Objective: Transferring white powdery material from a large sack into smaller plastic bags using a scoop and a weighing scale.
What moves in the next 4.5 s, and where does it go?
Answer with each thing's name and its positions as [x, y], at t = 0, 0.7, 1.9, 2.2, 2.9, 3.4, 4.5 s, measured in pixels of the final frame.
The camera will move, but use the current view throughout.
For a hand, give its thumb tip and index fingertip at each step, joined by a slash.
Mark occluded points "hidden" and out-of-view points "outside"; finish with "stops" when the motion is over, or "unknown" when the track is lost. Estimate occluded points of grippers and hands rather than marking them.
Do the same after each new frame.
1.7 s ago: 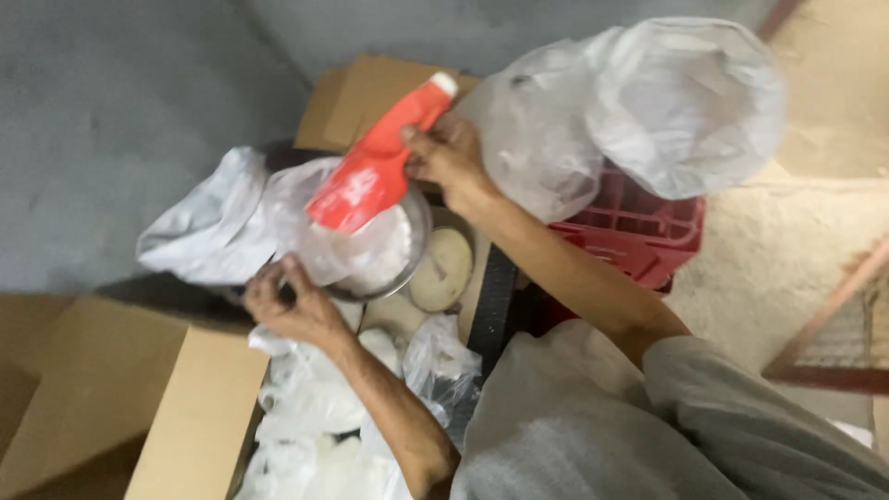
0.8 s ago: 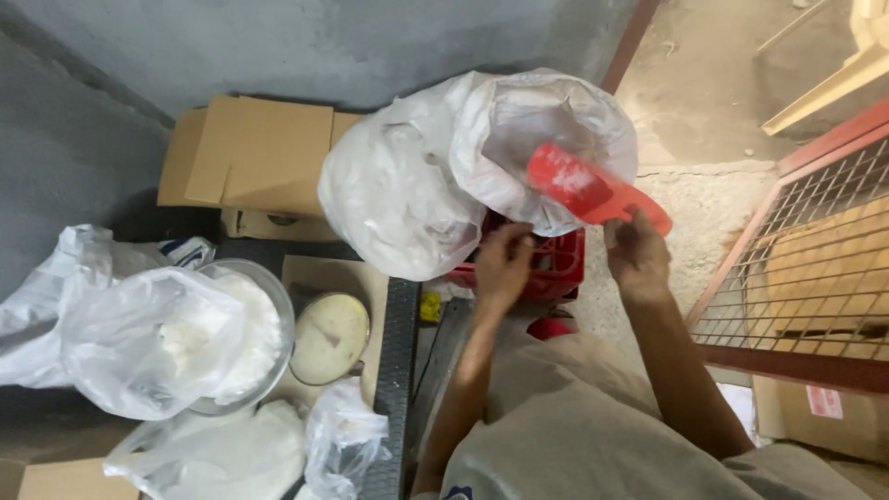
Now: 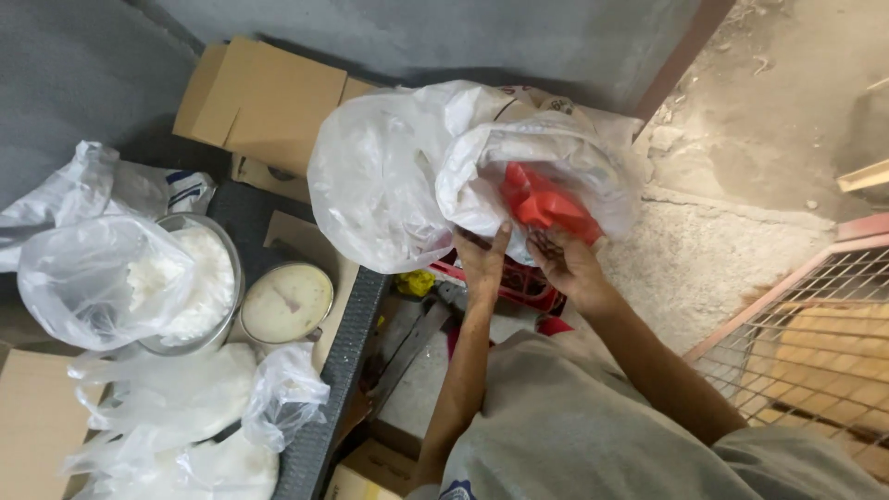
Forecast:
red plastic jug scoop: [547, 206] [560, 202] [574, 226] [567, 224] [570, 222] [575, 239] [574, 240]
large white printed sack: [535, 167] [551, 174] [536, 182] [534, 175] [546, 174] [556, 173] [544, 177]
left hand: [508, 221]/[468, 211] [525, 235]/[510, 222] [496, 235]/[478, 215] [493, 219]/[498, 209] [503, 208]/[490, 188] [507, 213]/[505, 197] [502, 219]/[510, 205]
right hand: [559, 224]/[549, 218] [581, 229]/[591, 207] [575, 246]/[575, 230] [571, 246]/[573, 231] [570, 245]/[574, 227] [580, 261]/[584, 235] [580, 260]/[597, 232]

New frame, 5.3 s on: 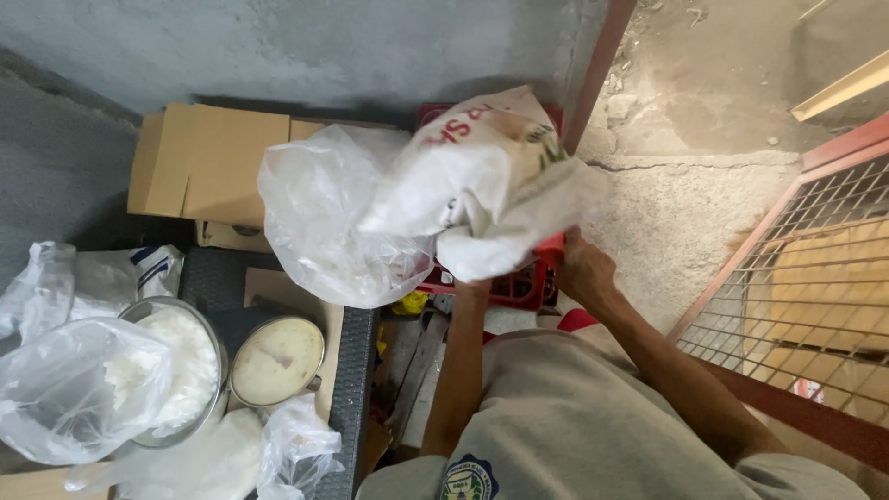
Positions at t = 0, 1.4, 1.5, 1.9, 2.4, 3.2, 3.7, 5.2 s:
red plastic jug scoop: [551, 244] [511, 242] [511, 237] [516, 223] [514, 230] [504, 203] [529, 209] [517, 231]
large white printed sack: [479, 183] [482, 208] [482, 207] [479, 195] [456, 194] [451, 195] [461, 202] [437, 205]
left hand: [452, 218]/[450, 201] [483, 176]/[448, 110] [475, 183]/[446, 130] [459, 154]/[446, 137] [451, 191]/[442, 170] [442, 179]/[438, 157] [469, 198]/[443, 159] [465, 175]/[469, 141]
right hand: [554, 256]/[573, 231] [540, 231]/[556, 203] [537, 233]/[553, 207] [523, 234]/[538, 200] [542, 240]/[543, 210] [508, 223]/[524, 200] [546, 221]/[555, 198] [527, 261]/[546, 221]

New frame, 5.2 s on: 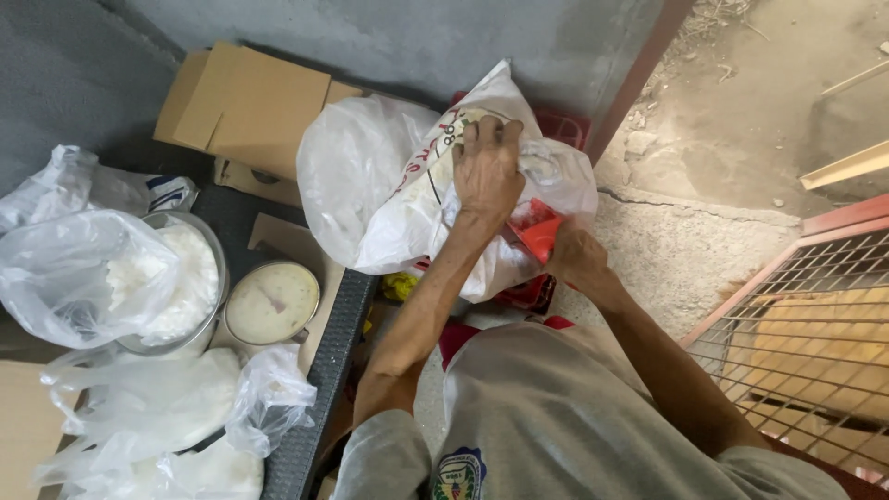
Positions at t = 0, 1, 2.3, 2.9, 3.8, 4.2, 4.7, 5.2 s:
red plastic jug scoop: [538, 231] [553, 213] [545, 194] [549, 215] [542, 195] [539, 184] [548, 227] [546, 207]
large white printed sack: [472, 187] [479, 162] [481, 150] [519, 135] [485, 137] [472, 138] [466, 147] [459, 156]
left hand: [505, 163]/[516, 129] [527, 188]/[498, 105] [477, 219]/[465, 189] [525, 209]/[516, 159] [475, 260]/[466, 208] [435, 205]/[432, 171] [447, 201]/[442, 200] [463, 222]/[441, 184]
right hand: [543, 261]/[568, 225] [566, 241]/[582, 221] [549, 210]/[548, 209] [552, 227]/[562, 217] [537, 217]/[548, 204] [557, 220]/[570, 209] [576, 263]/[590, 249] [564, 229]/[572, 210]

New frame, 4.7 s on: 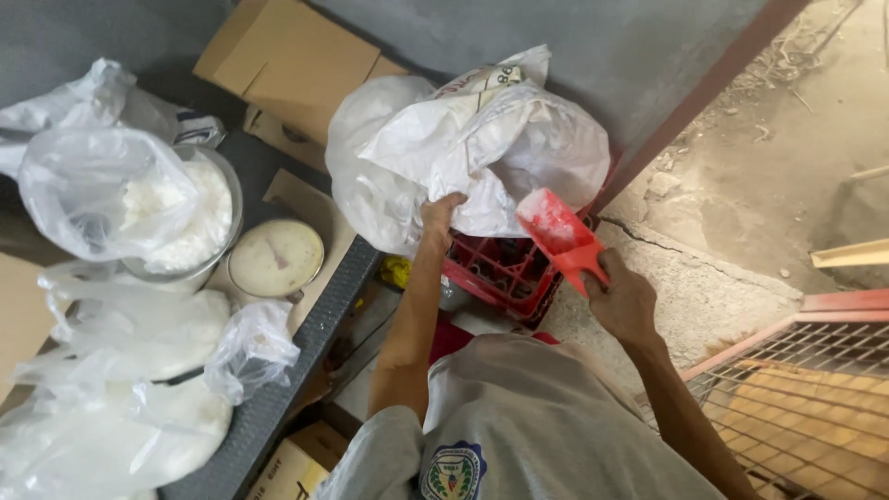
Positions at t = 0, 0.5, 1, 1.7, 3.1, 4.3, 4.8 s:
red plastic jug scoop: [561, 236] [561, 218] [557, 190] [429, 228] [121, 219] [106, 233] [78, 238]
large white printed sack: [493, 146] [480, 151] [478, 146] [448, 169] [279, 253] stops
crumpled empty plastic bag: [251, 349] [251, 349] [251, 349] [251, 349] [251, 349] [253, 369] [311, 341]
open plastic bag of white powder: [122, 197] [122, 197] [122, 197] [122, 197] outside outside outside
left hand: [465, 196]/[459, 195] [478, 218]/[462, 177] [483, 200]/[467, 162] [473, 237]/[449, 218] [36, 269]/[48, 253] [96, 239]/[84, 248] [17, 242]/[41, 229]
right hand: [584, 276]/[598, 264] [575, 242]/[586, 224] [565, 216]/[582, 206] [463, 237]/[464, 220] [126, 189]/[112, 184] [277, 400]/[222, 399] [310, 352]/[295, 331]

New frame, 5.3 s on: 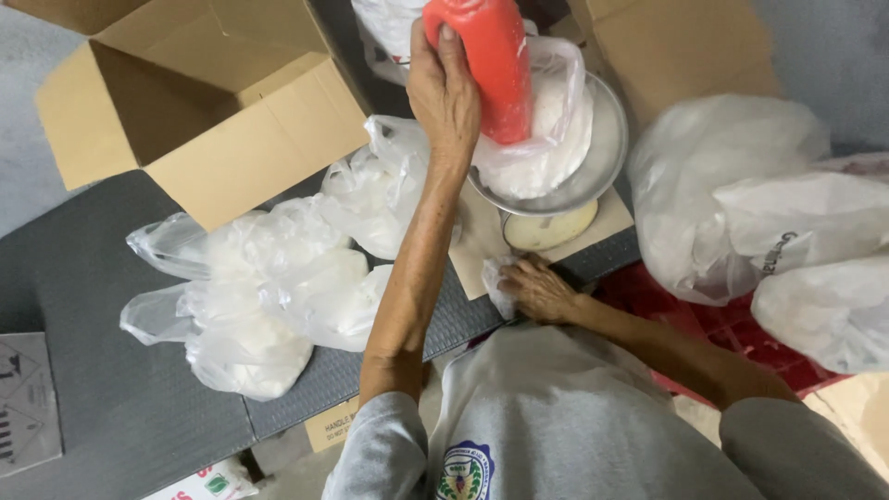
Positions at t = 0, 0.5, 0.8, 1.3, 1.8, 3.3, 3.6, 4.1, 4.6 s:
red plastic jug scoop: [489, 62] [474, 60] [451, 28] [421, 46] [418, 33] [460, 24] [463, 36] [417, 52] [432, 59]
crumpled empty plastic bag: [499, 282] [611, 136] [501, 26] [547, 89] [538, 86] [573, 61] [578, 60] [575, 83] [491, 98]
left hand: [446, 23]/[450, 15] [413, 24]/[418, 3] [431, 21]/[433, 14] [362, 30]/[362, 8] [353, 18]/outside [409, 5]/[392, 4] [405, 38]/[388, 45] [367, 23]/[367, 6] [390, 25]/[385, 9]
right hand: [517, 306]/[498, 284] [589, 156]/[584, 105] [504, 33]/outside [570, 109]/[552, 75] [548, 137]/[520, 128] [575, 62]/[579, 32] [581, 65]/[589, 37] [593, 78]/[587, 45] [500, 84]/[468, 63]

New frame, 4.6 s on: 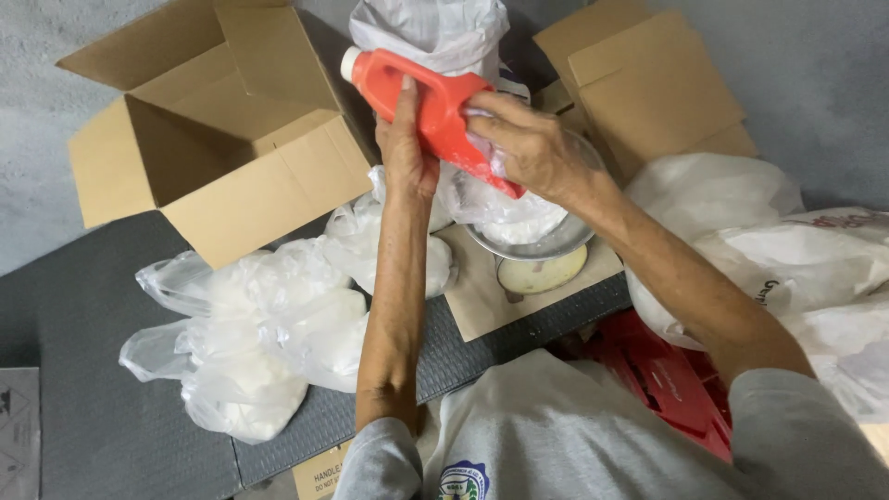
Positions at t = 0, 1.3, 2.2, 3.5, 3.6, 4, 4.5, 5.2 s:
red plastic jug scoop: [438, 111] [441, 91] [444, 82] [434, 88] [434, 83] [410, 89] [415, 88] [406, 139]
crumpled empty plastic bag: [489, 146] [514, 144] [508, 179] [506, 142] [485, 141] [515, 178] [505, 176] [528, 149]
left hand: [402, 82]/[398, 68] [419, 64]/[394, 32] [418, 69]/[395, 42] [417, 68]/[374, 63] [424, 65]/[379, 65] [387, 63]/[351, 64] [397, 57]/[349, 59] [400, 132]/[335, 118]
right hand: [496, 135]/[469, 116] [527, 151]/[506, 153] [538, 173]/[505, 156] [532, 168]/[502, 153] [500, 167]/[477, 157] [519, 182]/[500, 184] [506, 181]/[491, 181] [529, 162]/[523, 140]

